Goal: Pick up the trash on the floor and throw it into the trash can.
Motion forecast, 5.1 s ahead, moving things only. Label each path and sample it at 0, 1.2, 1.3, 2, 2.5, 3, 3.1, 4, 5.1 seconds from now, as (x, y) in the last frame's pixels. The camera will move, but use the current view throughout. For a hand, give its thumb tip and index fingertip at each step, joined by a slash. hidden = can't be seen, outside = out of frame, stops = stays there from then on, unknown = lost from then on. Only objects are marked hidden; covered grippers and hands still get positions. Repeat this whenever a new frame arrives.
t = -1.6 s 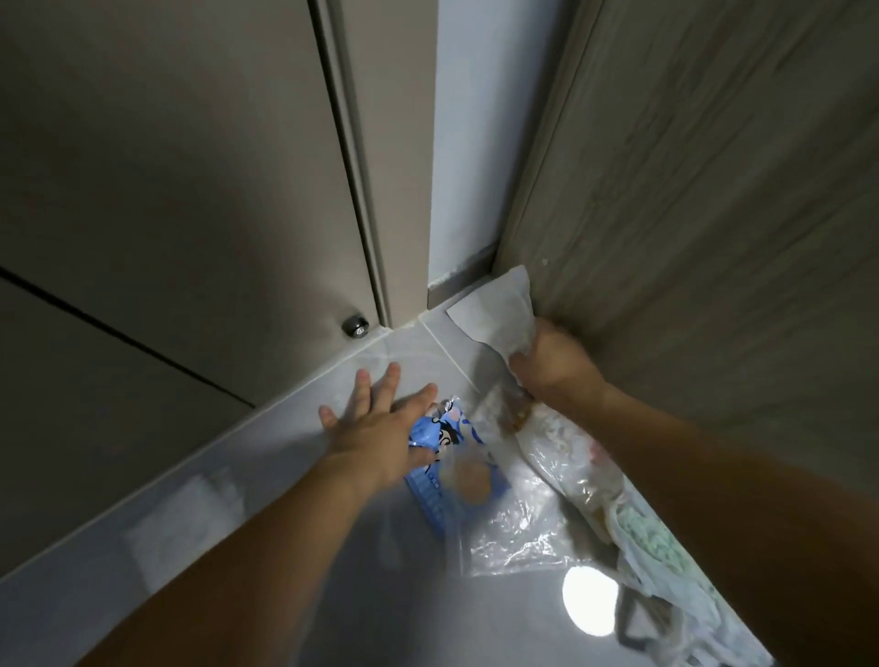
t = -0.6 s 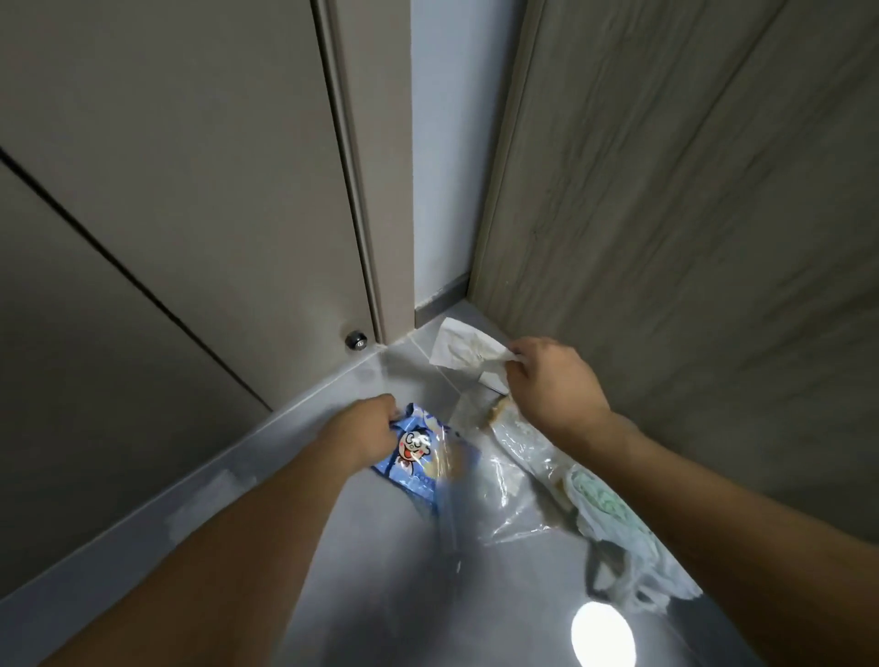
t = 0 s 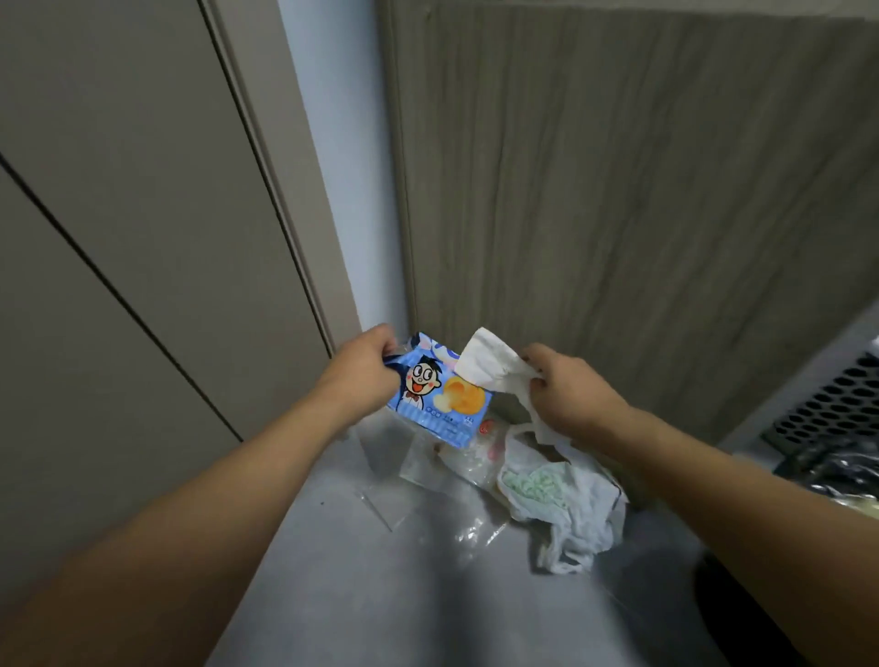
white paper tissue: (497, 366) outside outside outside hidden hidden hidden hidden hidden
blue cartoon snack wrapper: (439, 393) outside outside outside stops
large clear zip bag: (464, 527) (464, 527) (464, 527) (464, 527) (464, 527) (445, 529) (440, 532) (515, 499) outside
frosted clear zip bag: (380, 488) (380, 488) (380, 488) (380, 488) (380, 488) (391, 485) (387, 481) (410, 432) outside
left hand: (384, 371)/(392, 360) outside outside (573, 429)/(568, 431) (343, 463)/(343, 463) (382, 490)/(361, 478) (369, 491)/(359, 488) (372, 422)/(378, 418) outside
right hand: (536, 379)/(517, 365) outside outside (660, 459)/(646, 433) (479, 484)/(472, 464) (430, 534)/(446, 493) (423, 542)/(443, 495) (493, 440)/(490, 443) outside

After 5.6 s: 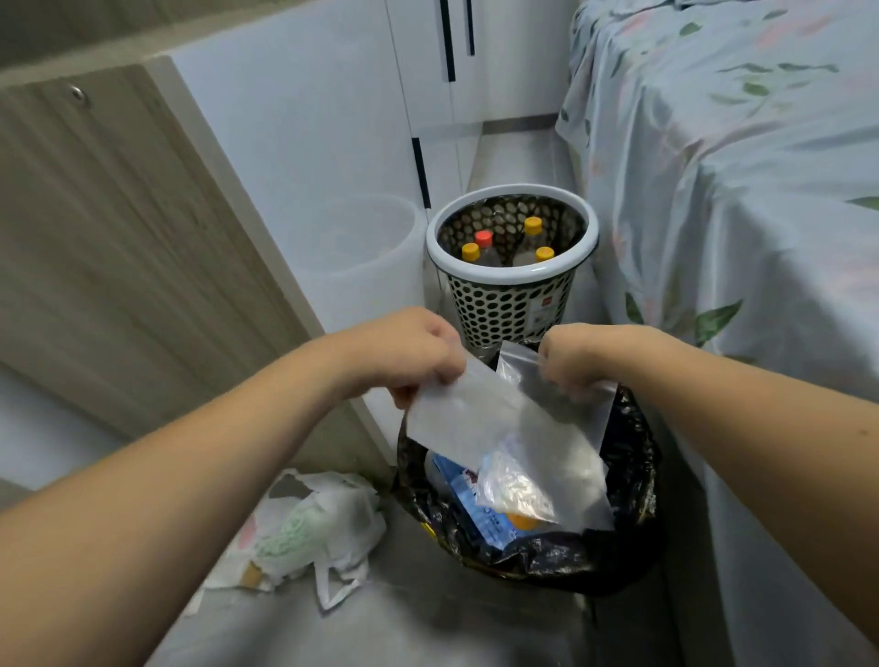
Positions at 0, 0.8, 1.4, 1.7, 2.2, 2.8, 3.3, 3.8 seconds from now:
large clear zip bag: (556, 454) (506, 467) stops
frosted clear zip bag: (467, 413) (481, 458) hidden hidden hidden hidden hidden hidden
white snack packet with red logo: (240, 557) (240, 557) (240, 557) (240, 557) (224, 544) (160, 510) (178, 485) (523, 413)
thin clear plastic sleeve: hidden hidden hidden (116, 646) (173, 636) (4, 622) (72, 556) (389, 448)
left hand: (448, 376)/(454, 378) (436, 411)/(414, 396) (107, 583)/(108, 570) outside/(80, 666) (156, 623)/(140, 634) outside (54, 527)/(64, 517) (351, 423)/(375, 409)
right hand: (556, 375)/(555, 382) (484, 373)/(479, 369) (184, 550)/(193, 520) (154, 575)/(162, 545) (204, 595)/(217, 518) (172, 508)/(174, 503) (185, 449)/(196, 453) (531, 381)/(502, 387)

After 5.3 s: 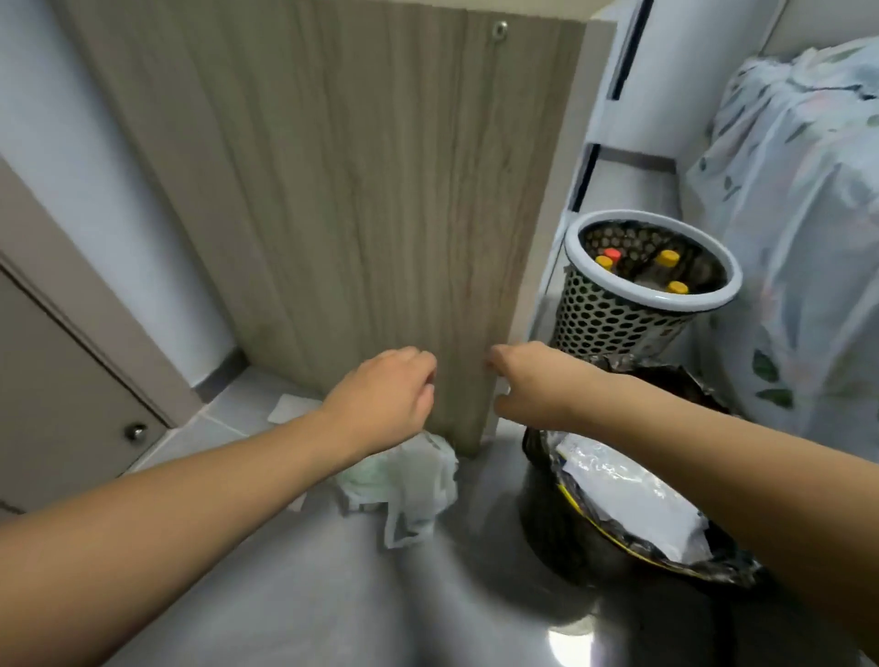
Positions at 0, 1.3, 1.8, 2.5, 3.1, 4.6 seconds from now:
small clear pouch with white strip: hidden (285, 479) (276, 467) (284, 395) (593, 416) hidden
white paper card: (293, 408) (290, 410) (301, 405) (363, 395) (684, 418) hidden
left hand: (431, 383)/(423, 382) (258, 479)/(243, 478) (243, 472)/(229, 450) (244, 405)/(243, 401) (563, 404)/(559, 403) (290, 483)/(292, 474)
right hand: (494, 397)/(488, 370) (296, 430)/(317, 401) (309, 400)/(315, 399) (380, 388)/(376, 396) (698, 424)/(684, 425) (392, 490)/(393, 442)

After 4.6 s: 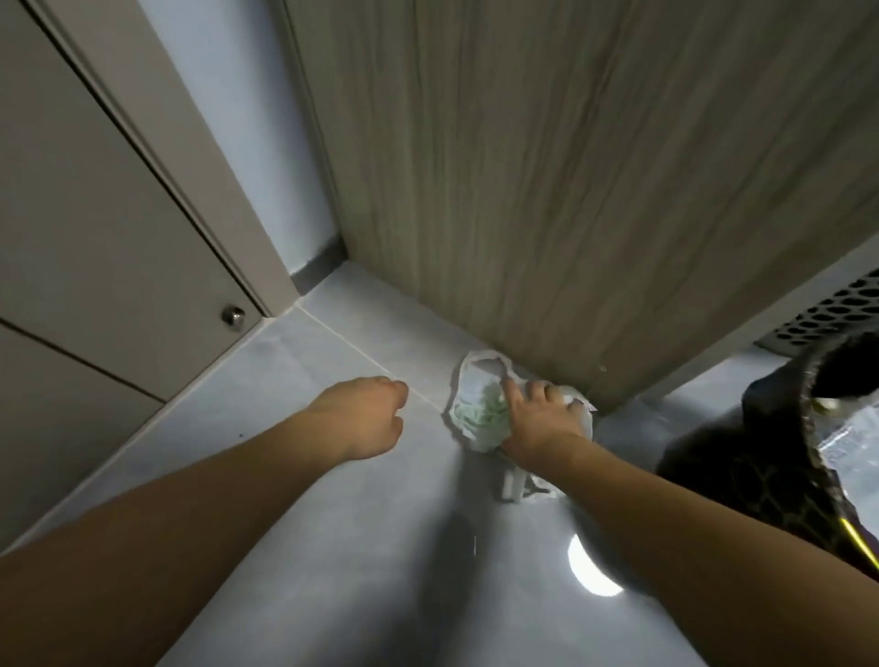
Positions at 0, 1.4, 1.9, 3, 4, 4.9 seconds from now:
white plastic bag with green print: (511, 419) (381, 383) (318, 398) (266, 448) outside outside
small translucent plastic wrapper: (132, 524) (132, 524) (132, 524) (151, 478) outside hidden
left hand: (400, 409)/(398, 397) (324, 337)/(318, 321) (253, 367)/(252, 313) (122, 470)/(128, 481) outside (869, 480)/(861, 447)
right hand: (508, 436)/(512, 379) (384, 393)/(415, 333) (333, 407)/(342, 388) (281, 418)/(293, 401) outside outside

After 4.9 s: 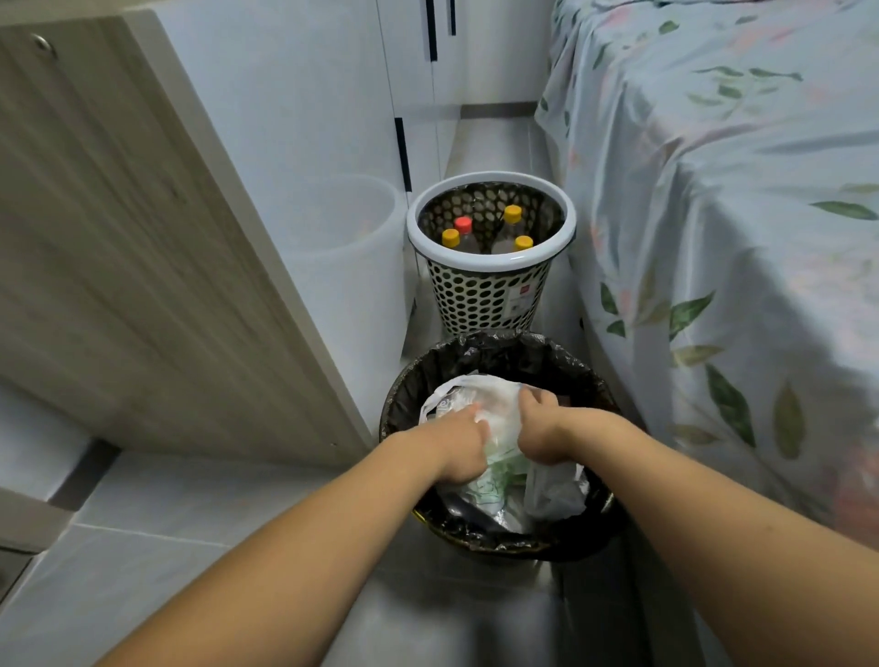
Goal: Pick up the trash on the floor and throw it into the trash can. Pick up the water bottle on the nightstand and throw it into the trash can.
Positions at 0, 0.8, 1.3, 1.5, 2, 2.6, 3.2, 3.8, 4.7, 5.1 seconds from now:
white plastic bag with green print: (505, 447) (480, 454) (488, 352) (488, 352) (488, 352) hidden hidden hidden hidden hidden
left hand: (472, 446)/(481, 419) (429, 436)/(447, 425) outside unknown
right hand: (522, 438)/(526, 391) (501, 402)/(519, 365) unknown

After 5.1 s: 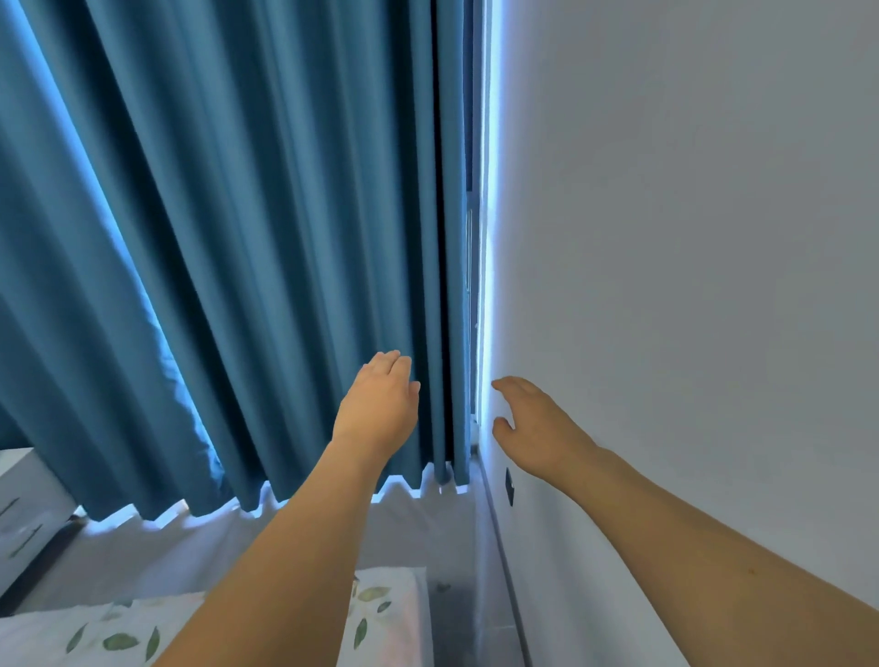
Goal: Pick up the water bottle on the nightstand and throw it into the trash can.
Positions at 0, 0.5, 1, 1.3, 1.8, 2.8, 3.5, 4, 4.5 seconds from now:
left hand: (413, 375)/(405, 356) (385, 302)/(378, 288) (344, 263)/(337, 254) (320, 268)/(314, 263) (239, 274)/(230, 273) outside outside outside outside
right hand: (502, 411)/(495, 375) (455, 321)/(449, 299) (397, 281)/(395, 267) (370, 273)/(365, 261) (282, 273)/(270, 265) (15, 311)/outside outside outside outside

